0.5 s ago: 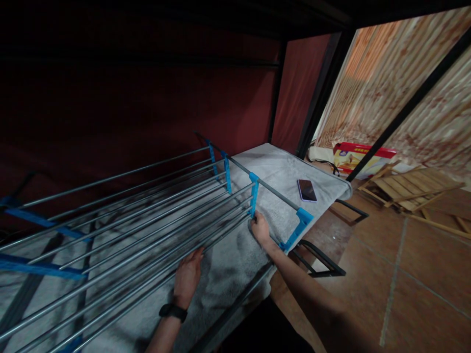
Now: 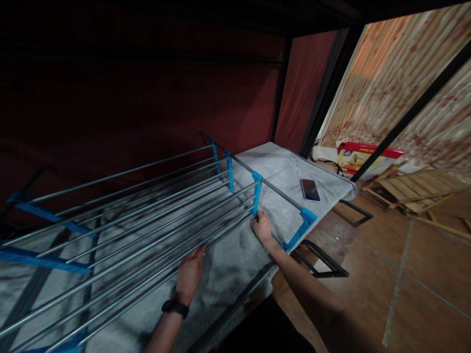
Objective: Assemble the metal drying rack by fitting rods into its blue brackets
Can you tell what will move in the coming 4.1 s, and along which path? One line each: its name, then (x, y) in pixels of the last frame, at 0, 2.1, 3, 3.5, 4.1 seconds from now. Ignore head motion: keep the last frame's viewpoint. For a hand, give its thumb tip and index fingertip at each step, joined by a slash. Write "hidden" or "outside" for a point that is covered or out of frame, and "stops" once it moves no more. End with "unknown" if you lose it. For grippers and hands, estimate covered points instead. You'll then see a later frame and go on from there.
metal drying rack with blue brackets: (162, 227) (187, 229) stops
left hand: (202, 254)/(206, 247) (174, 288)/(178, 273) outside outside outside

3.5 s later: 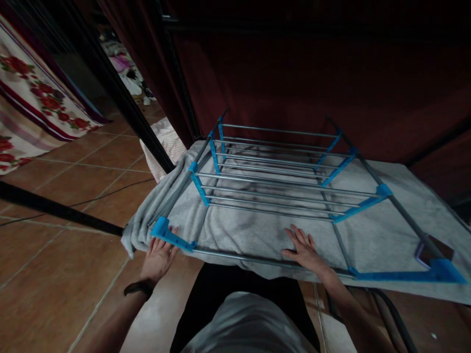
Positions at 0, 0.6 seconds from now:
left hand: (174, 246)/(177, 234) (162, 247)/(164, 239)
right hand: (285, 251)/(286, 232) (260, 232)/(253, 227)

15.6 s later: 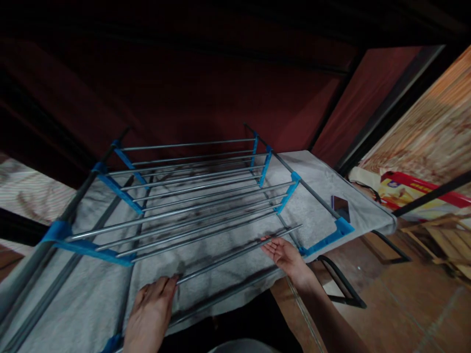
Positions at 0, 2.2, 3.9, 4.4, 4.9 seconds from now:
metal drying rack with blue brackets: (202, 206) (205, 204) (212, 205) (217, 200) hidden
loose metal rod: (224, 259) (221, 254) (221, 254) (221, 254) (236, 254)
right hand: (272, 240)/(271, 240) (287, 179)/(289, 184) (286, 173)/(295, 180) (298, 176)/(300, 176) (234, 256)/(228, 251)

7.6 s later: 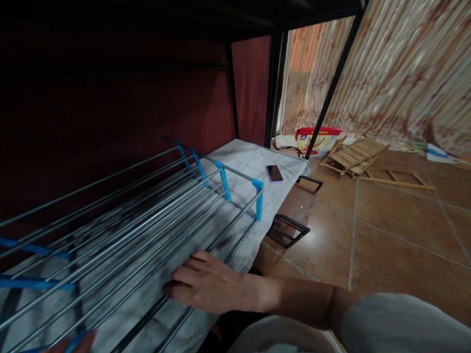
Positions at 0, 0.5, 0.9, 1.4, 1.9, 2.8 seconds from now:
metal drying rack with blue brackets: (151, 230) (152, 226) (152, 226) (152, 226) (157, 222) (147, 232)
loose metal rod: (183, 280) (198, 275) (203, 261) (203, 251) (204, 240) hidden
left hand: (182, 312)/(181, 278) (255, 213)/(253, 201) (260, 195)/(258, 197) stops
right hand: (176, 295)/(169, 292) (180, 296)/(176, 292) (182, 304)/(170, 305) (266, 206)/(266, 190) (261, 201)/(260, 185) (258, 200)/(259, 187)

